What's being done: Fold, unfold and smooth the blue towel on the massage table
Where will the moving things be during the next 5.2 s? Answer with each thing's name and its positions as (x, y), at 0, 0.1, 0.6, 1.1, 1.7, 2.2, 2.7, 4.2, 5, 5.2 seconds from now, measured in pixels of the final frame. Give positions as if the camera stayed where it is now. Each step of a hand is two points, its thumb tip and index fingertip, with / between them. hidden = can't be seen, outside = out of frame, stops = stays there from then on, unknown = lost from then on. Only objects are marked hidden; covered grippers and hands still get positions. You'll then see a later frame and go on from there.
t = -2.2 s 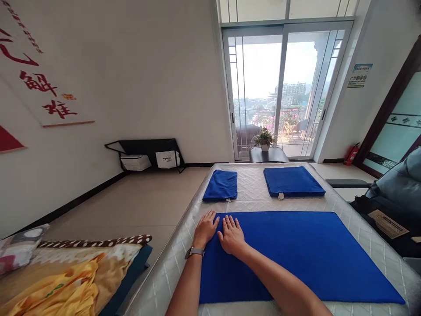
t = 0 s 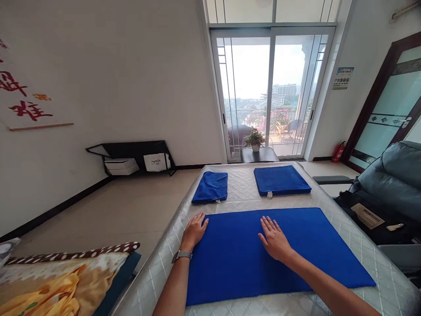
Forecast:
right hand: (259, 234)/(260, 220) (237, 249)/(238, 231) (205, 261)/(212, 239) (254, 252)/(259, 233) (317, 243)/(322, 230) (318, 239)/(322, 226) (218, 281)/(221, 250) (331, 244)/(331, 231) (319, 208)/(318, 208) (320, 208)/(318, 208)

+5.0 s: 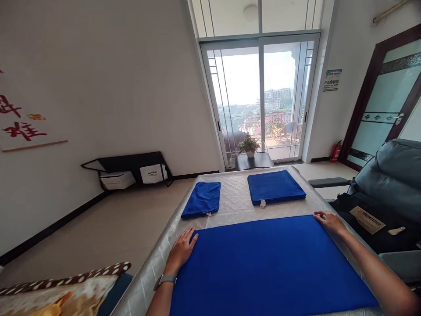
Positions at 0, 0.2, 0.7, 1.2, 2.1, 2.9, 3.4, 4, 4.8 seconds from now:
blue towel: (262, 262) (262, 262) (262, 262) (262, 262) (259, 262) (267, 268) (237, 263) (234, 260) (234, 268)
left hand: (197, 236)/(196, 229) (195, 235)/(195, 229) (199, 228)/(198, 225) outside/(349, 299) (384, 307)/(375, 301) (301, 289)/(301, 293) (172, 313)/outside (169, 315)/(173, 311) outside/(167, 308)
right hand: (315, 215)/(314, 215) (315, 215)/(314, 215) (315, 215)/(313, 215) (313, 217)/(314, 216) (315, 216)/(318, 217) (282, 202)/(279, 204) (206, 217)/(203, 218) (204, 227)/(203, 227) (224, 215)/(222, 214)

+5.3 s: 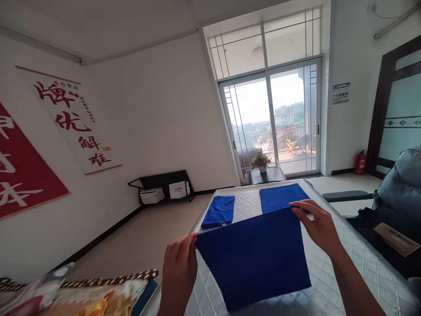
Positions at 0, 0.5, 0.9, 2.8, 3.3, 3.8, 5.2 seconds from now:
blue towel: (257, 256) (271, 257) (272, 249) (259, 283) stops
left hand: (198, 243)/(200, 233) (213, 232)/(214, 226) (201, 248)/(203, 243) unknown
right hand: (296, 212)/(290, 206) (310, 213)/(303, 208) (334, 224)/(329, 216) (221, 243)/(221, 237) (235, 252)/(232, 240) (276, 248)/(279, 236) (280, 249)/(283, 237)

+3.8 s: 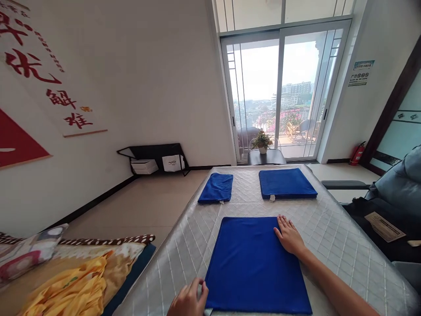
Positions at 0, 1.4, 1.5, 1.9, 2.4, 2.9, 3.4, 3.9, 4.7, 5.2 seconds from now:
right hand: (275, 228)/(277, 217) (278, 229)/(280, 218) (278, 228)/(280, 217) (278, 230)/(281, 219) (277, 230)/(280, 219) (288, 223)/(286, 217) (288, 223)/(284, 218) (273, 234)/(277, 222) stops

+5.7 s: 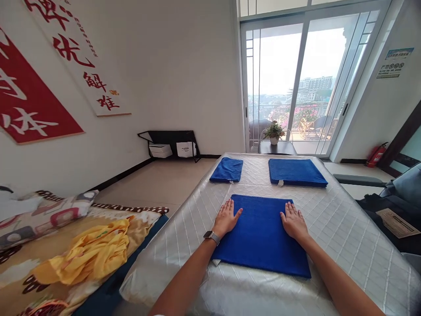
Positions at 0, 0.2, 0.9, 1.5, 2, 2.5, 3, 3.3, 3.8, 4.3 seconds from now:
right hand: (282, 215)/(286, 205) (282, 215)/(286, 205) (283, 215)/(286, 205) (284, 215)/(285, 204) (282, 238)/(288, 224) (289, 241)/(287, 226) (285, 241)/(288, 226) (286, 240)/(288, 225) (290, 276)/(286, 257) (288, 270)/(289, 248)

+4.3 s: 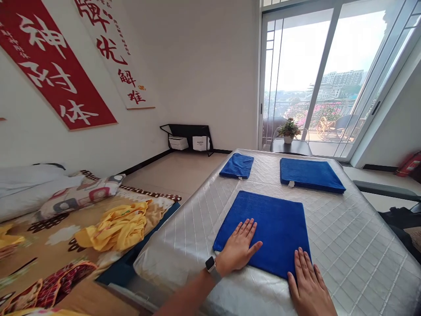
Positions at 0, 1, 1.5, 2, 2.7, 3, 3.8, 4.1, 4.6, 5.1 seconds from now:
blue towel: (266, 230) (266, 230) (265, 234) (280, 260) (276, 197) (274, 208) (272, 220) stops
left hand: (260, 246)/(259, 224) (219, 240)/(216, 247) (211, 233)/(213, 225) (215, 196)/(212, 193) (235, 198)/(236, 201) (236, 218)/(237, 219) (228, 232)/(230, 234) (233, 227)/(234, 229) (298, 209)/(296, 204) (275, 197)/(270, 190)
right hand: (291, 276)/(295, 253) (310, 282)/(308, 276) (329, 280)/(323, 270) unknown

